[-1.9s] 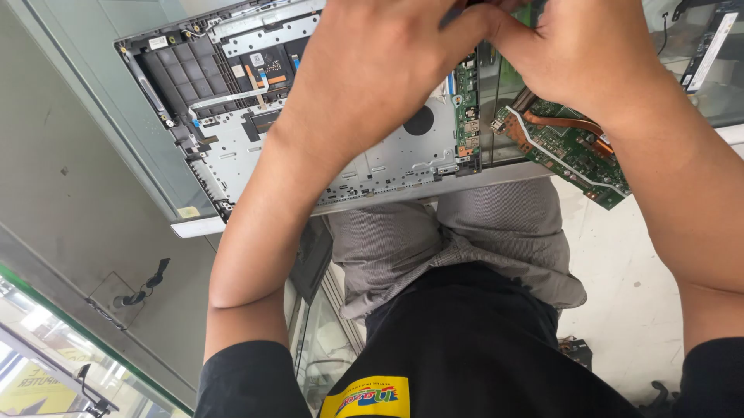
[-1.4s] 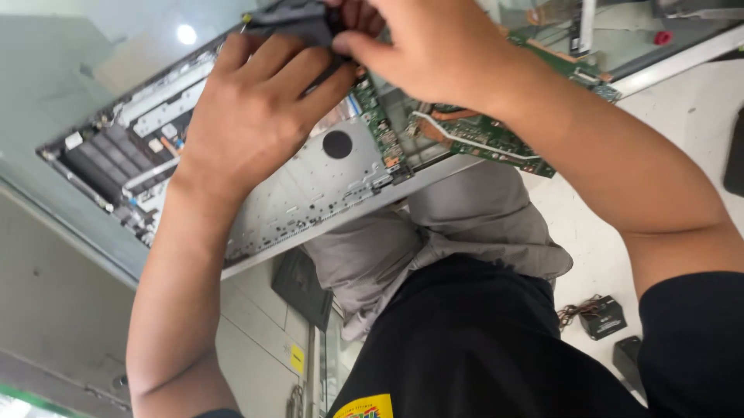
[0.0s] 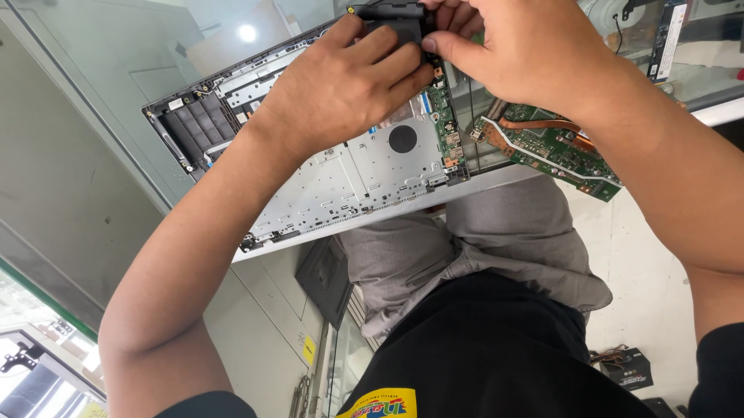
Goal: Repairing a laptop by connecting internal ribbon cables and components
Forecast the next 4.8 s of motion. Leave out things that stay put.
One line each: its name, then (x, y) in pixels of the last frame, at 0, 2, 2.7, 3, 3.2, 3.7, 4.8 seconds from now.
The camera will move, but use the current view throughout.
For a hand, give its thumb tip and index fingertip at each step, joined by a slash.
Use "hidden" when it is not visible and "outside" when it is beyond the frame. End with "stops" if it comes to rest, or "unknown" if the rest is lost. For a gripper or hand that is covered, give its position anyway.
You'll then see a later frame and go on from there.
left hand: (413, 63)/(421, 66) (409, 68)/(424, 73) (407, 73)/(422, 78) (411, 74)/(425, 77) (409, 73)/(424, 76) (401, 74)/(425, 70) (336, 29)/(336, 20)
right hand: (434, 44)/(432, 21) (439, 27)/(446, 27) (440, 33)/(446, 25) (438, 32)/(447, 24) (435, 31)/(449, 16) (431, 29)/outside (405, 3)/(383, 5)

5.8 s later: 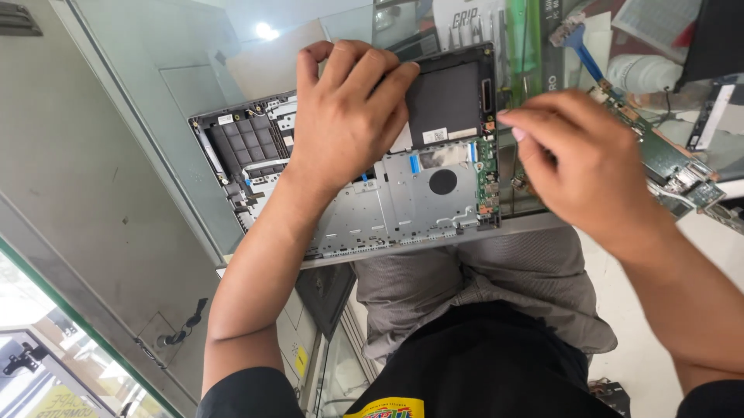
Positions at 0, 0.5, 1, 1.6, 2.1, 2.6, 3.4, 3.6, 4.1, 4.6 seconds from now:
curved metal tweezers: hidden hidden hidden hidden hidden hidden outside outside (731, 202) (574, 136)
left hand: (392, 78)/(408, 67) (370, 116)/(392, 77) (451, 158)/(467, 135) (448, 146)/(464, 126) (446, 145)/(465, 121) (441, 157)/(481, 131) (367, 273)/(364, 256) (381, 281)/(370, 270) (463, 181)/(476, 164) (478, 140)/(499, 112)
right hand: (521, 128)/(505, 116) (527, 147)/(504, 133) (502, 146)/(490, 129) (601, 99)/(599, 84) (545, 135)/(554, 125) outside outside outside (721, 208)/(732, 189) (576, 135)/(580, 120)

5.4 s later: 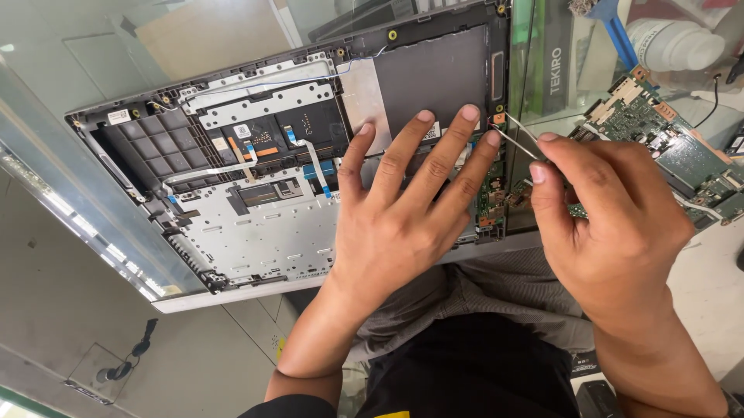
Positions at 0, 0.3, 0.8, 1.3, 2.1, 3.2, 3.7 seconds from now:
curved metal tweezers: (539, 154) (541, 154) (542, 155) (543, 157) (559, 157) (549, 159) (553, 163)
right hand: (550, 155)/(546, 141) (553, 152)/(550, 139) (552, 155)/(548, 142) (554, 156)/(553, 141) (567, 157)/(572, 141) (559, 156)/(558, 145) (563, 154)/(561, 149)

